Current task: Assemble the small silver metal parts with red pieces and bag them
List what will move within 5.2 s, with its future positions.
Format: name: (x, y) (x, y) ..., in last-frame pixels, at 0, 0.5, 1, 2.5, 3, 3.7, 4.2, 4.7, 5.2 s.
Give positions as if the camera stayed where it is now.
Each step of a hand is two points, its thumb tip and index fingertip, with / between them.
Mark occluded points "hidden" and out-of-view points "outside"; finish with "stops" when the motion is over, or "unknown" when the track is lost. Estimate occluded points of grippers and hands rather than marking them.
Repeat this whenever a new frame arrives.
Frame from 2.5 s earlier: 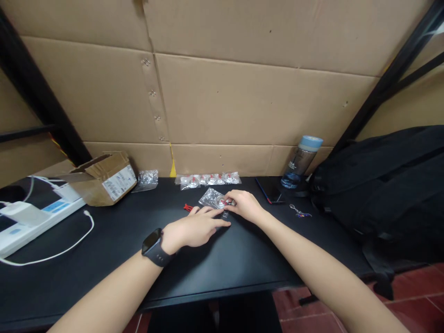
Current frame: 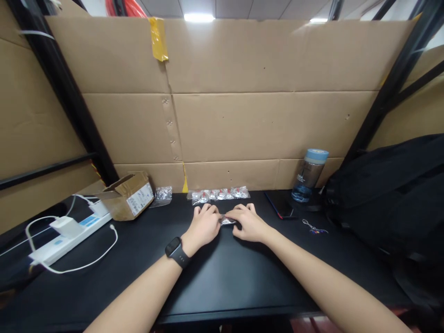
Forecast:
small clear plastic bag: (226, 219) (225, 214) (199, 196) (204, 199) stops
round silver metal disc: hidden hidden (248, 218) (234, 205) (221, 207) (227, 202) stops
small red piece: (198, 221) (198, 221) (198, 221) (221, 215) (218, 207) (225, 204) stops
left hand: (219, 221)/(223, 221) (220, 214)/(222, 212) (201, 194)/(196, 189) (218, 219)/(216, 219) (219, 206)/(218, 208) (227, 203)/(226, 203) (225, 206)/(227, 206) (220, 206)/(223, 208) (221, 205)/(223, 204)
right hand: (235, 226)/(225, 220) (232, 212)/(231, 211) (250, 225)/(244, 214) (235, 212)/(233, 205) (220, 211)/(224, 203) (228, 205)/(231, 200) (227, 207)/(230, 201) (225, 211)/(229, 203) (226, 211)/(228, 201)

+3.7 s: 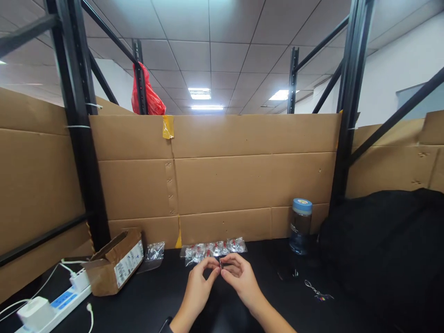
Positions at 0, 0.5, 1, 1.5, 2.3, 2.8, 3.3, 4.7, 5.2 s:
round silver metal disc: (221, 264) (222, 266) (219, 269) (219, 267) (219, 269) (218, 270) (219, 269) (225, 285) (226, 290)
small red piece: (219, 265) (221, 266) (218, 266) (218, 264) (218, 266) (217, 268) (219, 269) (226, 279) (228, 287)
left hand: (221, 265)/(220, 264) (219, 269)/(221, 269) (214, 269)/(217, 270) (215, 268)/(217, 266) (216, 267)/(218, 267) (217, 268)/(220, 273) (217, 270)/(219, 270) (196, 279)/(201, 276) (192, 297)/(194, 298)
right hand: (222, 271)/(225, 262) (221, 273)/(224, 264) (218, 277)/(223, 265) (219, 277)/(222, 262) (220, 282)/(222, 263) (219, 284)/(221, 265) (220, 276)/(222, 268) (227, 274)/(228, 278) (238, 277)/(232, 271)

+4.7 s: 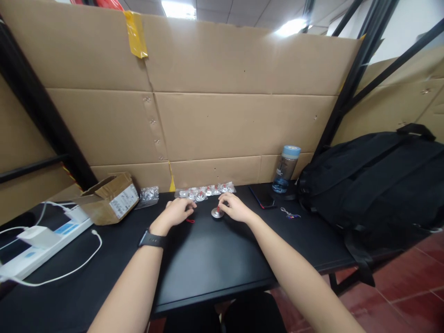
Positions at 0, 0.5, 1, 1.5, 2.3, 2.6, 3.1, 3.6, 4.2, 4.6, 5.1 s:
round silver metal disc: hidden (231, 214) (233, 213) (234, 214) (236, 213) (236, 211) (213, 199) (213, 200) (213, 201) (213, 208) (212, 210)
small red piece: (190, 220) (192, 222) (206, 211) (209, 206) (210, 205) (211, 204) (210, 200) (211, 200) (211, 200) (213, 204) (215, 208)
left hand: (191, 210)/(196, 209) (189, 222)/(190, 223) (205, 213)/(206, 213) (208, 206)/(208, 209) (209, 204)/(208, 209) (211, 205)/(210, 208) (210, 202)/(211, 201) (210, 202)/(211, 202) (210, 202)/(210, 203) (211, 201)/(212, 198) (216, 212)/(217, 210)
right hand: (219, 206)/(220, 209) (228, 208)/(223, 204) (237, 219)/(231, 208) (235, 220)/(232, 213) (241, 220)/(231, 211) (241, 219)/(232, 209) (214, 211)/(213, 193) (213, 210)/(214, 194) (216, 199)/(217, 203) (216, 206)/(217, 209) (217, 206)/(218, 208)

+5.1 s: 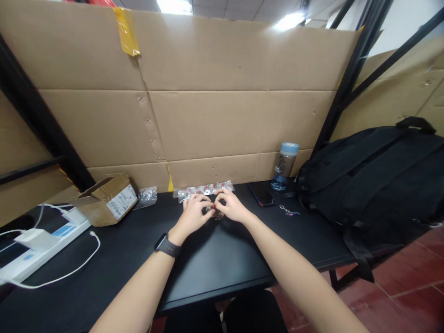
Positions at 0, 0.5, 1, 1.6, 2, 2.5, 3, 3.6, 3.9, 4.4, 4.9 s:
small clear plastic bag: (147, 196) (147, 196) (147, 196) (147, 196) (147, 196) (146, 196) (154, 195) (208, 200) (208, 205) (214, 203) (212, 203)
round silver metal disc: (217, 216) (216, 216) (216, 195) (214, 201) (212, 200) (218, 197) (222, 192) (231, 191) (232, 192) (231, 202) (228, 204)
round silver metal disc: (210, 209) (207, 209) (206, 202) (210, 201) (210, 200) (217, 197) (221, 192) (229, 191) (230, 192) (230, 204) (226, 205)
small red piece: (218, 213) (218, 213) (219, 194) (217, 198) (212, 198) (218, 195) (224, 192) (232, 189) (231, 190) (230, 199) (227, 201)
small red piece: (213, 207) (204, 208) (202, 200) (207, 199) (208, 199) hidden hidden hidden hidden hidden hidden
left hand: (214, 211)/(215, 209) (205, 207)/(207, 209) (203, 202)/(203, 203) (210, 201)/(209, 200) (206, 200)/(206, 199) (161, 205)/(157, 201) (159, 201)/(159, 204) (217, 214)/(219, 210) (207, 216)/(209, 212) (217, 221)/(221, 212) (217, 222)/(224, 216)
right hand: (215, 205)/(216, 207) (219, 215)/(216, 214) (219, 194)/(219, 195) (213, 201)/(211, 194) (215, 198)/(212, 193) (217, 198)/(218, 189) (220, 194)/(221, 187) (227, 196)/(226, 187) (227, 199)/(226, 190) (229, 211)/(225, 202) (225, 214)/(223, 205)

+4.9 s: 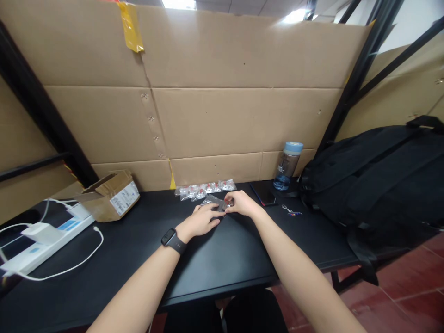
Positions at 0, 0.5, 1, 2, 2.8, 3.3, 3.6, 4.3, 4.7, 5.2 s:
small clear plastic bag: (214, 202) (213, 202) (214, 202) (219, 204) (217, 200) (217, 203) (213, 201) (217, 196) (214, 189) (215, 193)
round silver metal disc: (230, 203) (225, 205) (224, 204) (220, 203) (218, 201) (218, 203) (218, 201) (219, 196) hidden hidden
round silver metal disc: (228, 203) (224, 207) (223, 205) (218, 204) (216, 202) (216, 204) (217, 202) (217, 197) hidden hidden
small red piece: (229, 200) (227, 203) (225, 202) (220, 202) hidden hidden hidden hidden hidden hidden
left hand: (219, 221)/(226, 215) (218, 222)/(227, 215) (218, 223)/(227, 216) (209, 208)/(212, 199) (208, 204)/(210, 198) (210, 206)/(213, 204) (211, 206)/(212, 202) (208, 204)/(211, 205) (208, 207)/(212, 209) (208, 212)/(211, 206)
right hand: (227, 212)/(225, 203) (226, 211)/(227, 205) (225, 208)/(227, 201) (230, 203)/(226, 197) (225, 203)/(225, 206) (222, 208)/(213, 200) (220, 200)/(215, 200) (222, 198)/(220, 192) (220, 191)/(219, 185) (224, 199)/(224, 195)

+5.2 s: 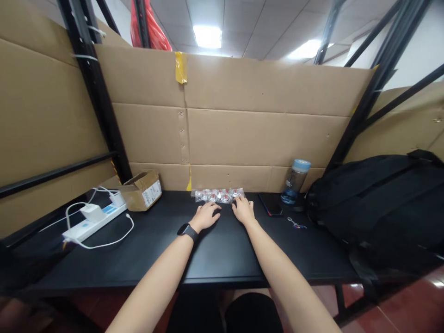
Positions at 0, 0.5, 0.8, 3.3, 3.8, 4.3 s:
left hand: (219, 214)/(222, 209) (202, 234)/(202, 224) (193, 247)/(193, 233) (186, 258)/(189, 242) stops
right hand: (234, 205)/(234, 201) (256, 236)/(254, 230) (255, 241)/(254, 232) unknown

